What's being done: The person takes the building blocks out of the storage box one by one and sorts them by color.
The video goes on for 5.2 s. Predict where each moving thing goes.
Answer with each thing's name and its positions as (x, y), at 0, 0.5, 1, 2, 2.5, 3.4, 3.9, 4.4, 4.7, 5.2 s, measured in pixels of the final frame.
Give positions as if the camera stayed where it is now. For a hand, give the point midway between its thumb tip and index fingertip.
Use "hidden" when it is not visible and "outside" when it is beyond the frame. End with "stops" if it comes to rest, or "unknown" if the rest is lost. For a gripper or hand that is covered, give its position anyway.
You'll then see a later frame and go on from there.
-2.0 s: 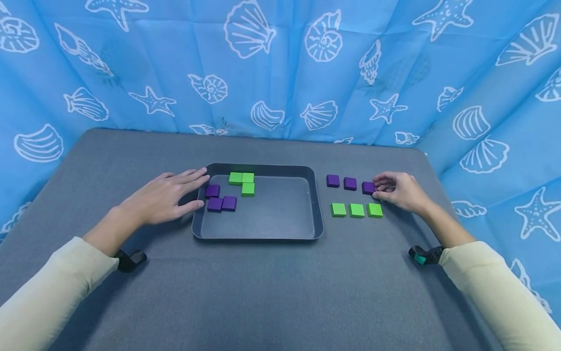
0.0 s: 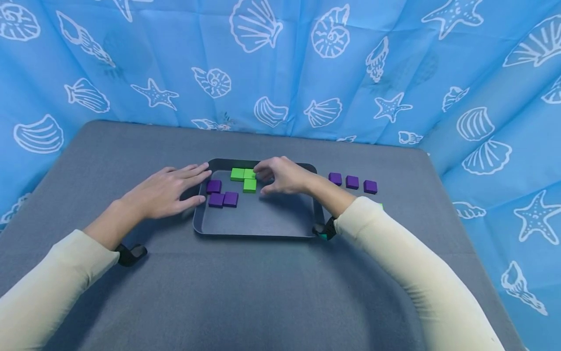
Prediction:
green block: (250, 185) (250, 185) (252, 186) (315, 183) (358, 182) (397, 201) (399, 210) stops
right hand: (263, 182) (258, 181) (259, 181) (324, 181) (368, 182) (408, 200) (410, 209) (406, 210) (399, 188) (340, 162)

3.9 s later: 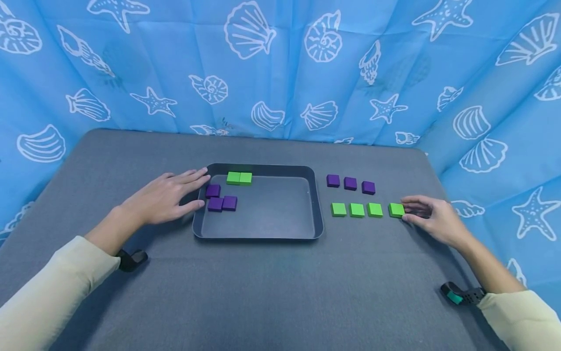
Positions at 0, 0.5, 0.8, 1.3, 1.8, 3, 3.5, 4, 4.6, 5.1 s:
green block: (245, 177) (245, 177) (245, 177) (245, 177) (245, 177) (245, 177) (240, 179) (237, 181) (242, 183) (271, 181)
right hand: (407, 209) (403, 210) (396, 188) (336, 164) (287, 176) (257, 182) (251, 181) (246, 179) (250, 179) (281, 179)

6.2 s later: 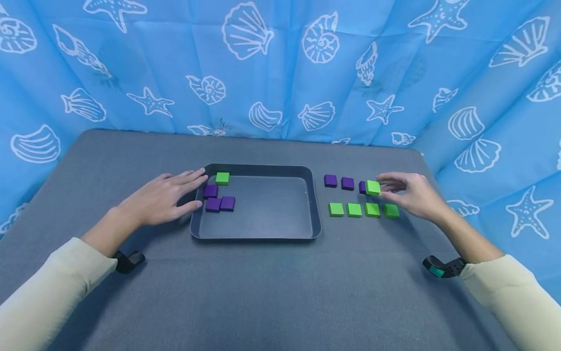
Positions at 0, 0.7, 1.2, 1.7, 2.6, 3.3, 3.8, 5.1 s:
green block: (373, 187) (410, 209) stops
purple block: (227, 204) (227, 204) (227, 204) (227, 204) (227, 204) (227, 204) (227, 203) (254, 192)
right hand: (383, 187) (420, 210) (418, 211) (385, 183) (275, 180) (242, 197) (232, 200) (259, 191)

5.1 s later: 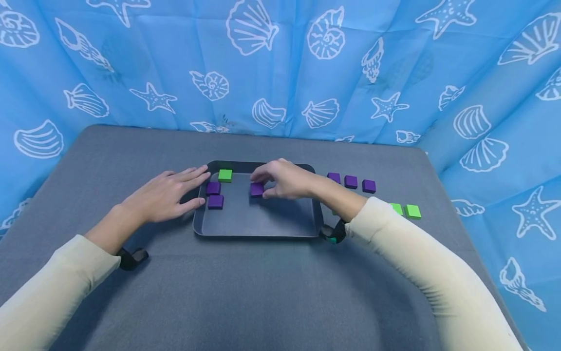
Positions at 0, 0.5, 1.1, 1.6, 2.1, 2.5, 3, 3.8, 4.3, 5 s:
purple block: (257, 190) (317, 176) (365, 180) (386, 184) (387, 189) stops
right hand: (263, 188) (322, 176) (371, 180) (391, 185) (394, 188) (391, 185) (354, 160) (254, 180) (228, 197) (222, 199)

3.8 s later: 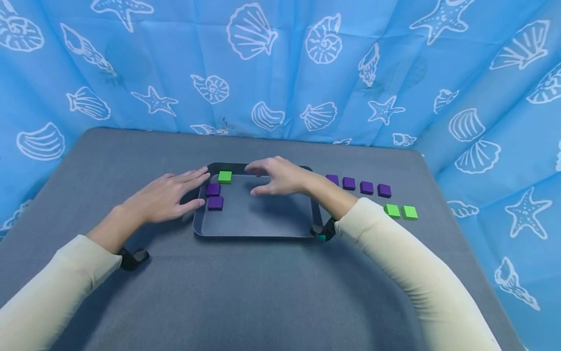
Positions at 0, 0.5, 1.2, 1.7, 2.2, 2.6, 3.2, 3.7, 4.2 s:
purple block: (215, 203) (215, 203) (214, 202) (227, 200) (275, 189) (321, 180) (381, 180) (402, 189) (404, 194)
right hand: (253, 181) (228, 198) (222, 200) (234, 196) (284, 186) (330, 178) (391, 179) (412, 188) (414, 192)

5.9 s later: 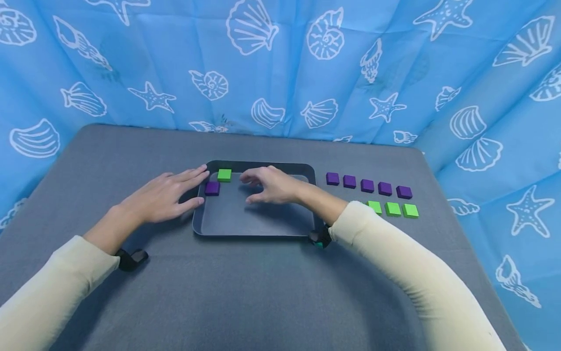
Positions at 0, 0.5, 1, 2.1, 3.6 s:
purple block: (212, 188) (212, 188) (212, 187) (224, 189) (346, 178)
right hand: (248, 190) (227, 191) (221, 186) (228, 185) (352, 177)

